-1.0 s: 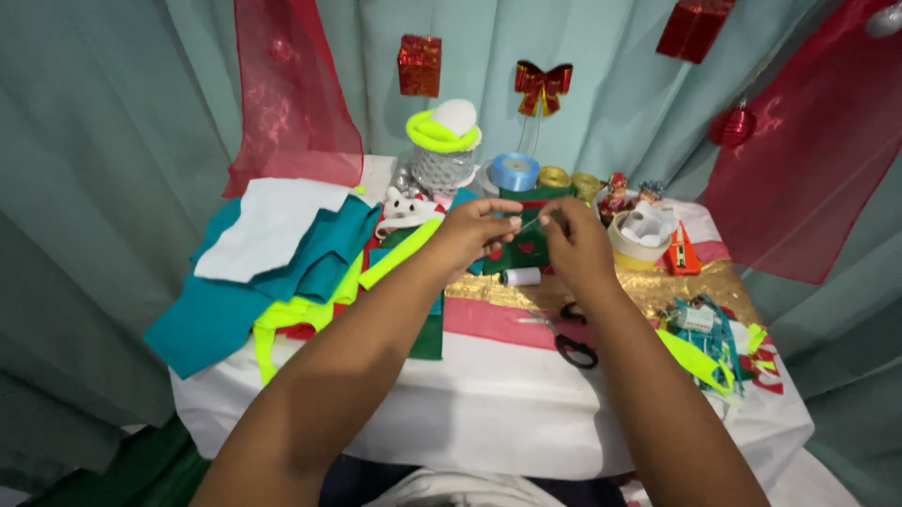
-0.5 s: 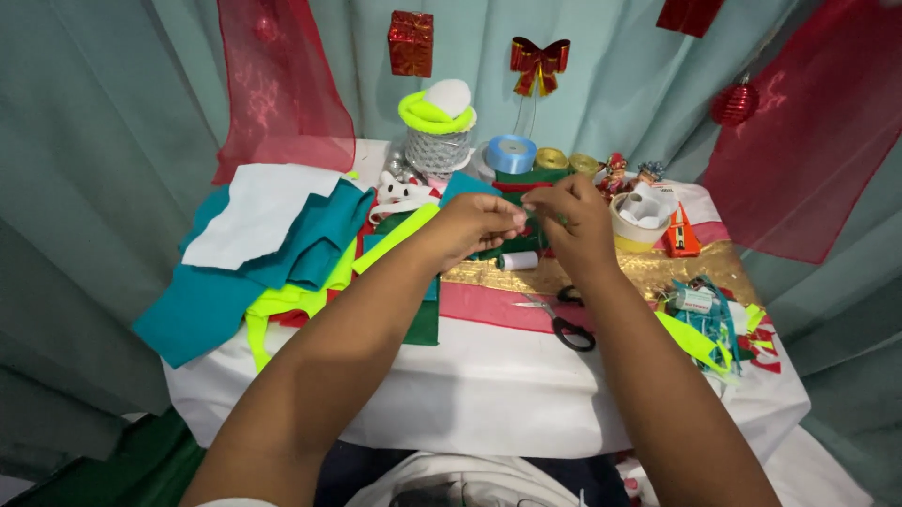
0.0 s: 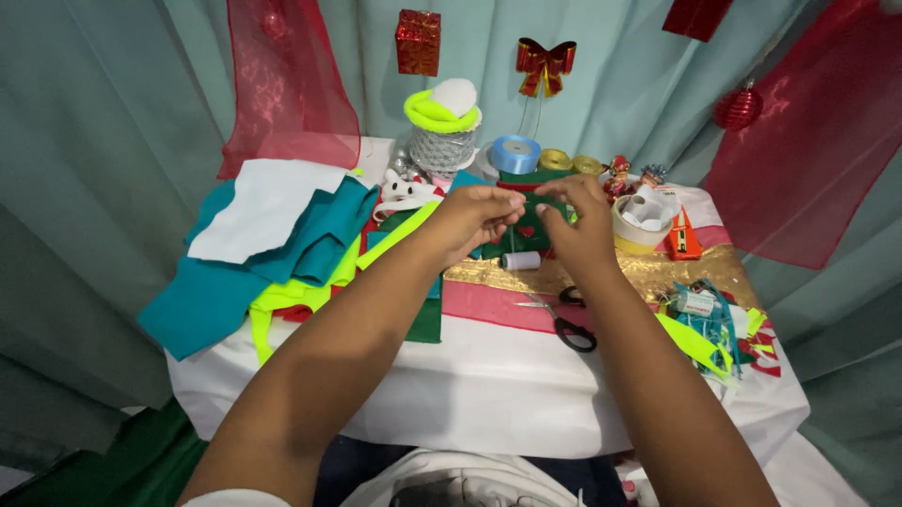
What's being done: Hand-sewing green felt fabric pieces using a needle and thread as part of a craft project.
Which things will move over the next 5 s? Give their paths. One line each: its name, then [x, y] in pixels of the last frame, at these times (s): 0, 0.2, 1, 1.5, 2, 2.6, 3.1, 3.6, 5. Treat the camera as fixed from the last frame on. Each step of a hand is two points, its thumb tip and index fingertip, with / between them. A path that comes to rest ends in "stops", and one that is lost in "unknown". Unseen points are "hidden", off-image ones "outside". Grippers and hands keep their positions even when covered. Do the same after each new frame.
left hand: [517, 203]/[523, 196] [519, 199]/[524, 193] [521, 204]/[524, 195] [518, 201]/[520, 194] [516, 207]/[520, 199] [507, 207]/[513, 187] [511, 207]/[517, 186] [518, 207]/[522, 201] [531, 215]/[530, 193]
right hand: [541, 205]/[537, 189] [532, 201]/[530, 193] [538, 207]/[536, 205] [527, 208]/[530, 210] [525, 212]/[529, 211] [522, 213]/[523, 205] [532, 207]/[530, 204] [530, 206]/[530, 202] [536, 195]/[537, 190]

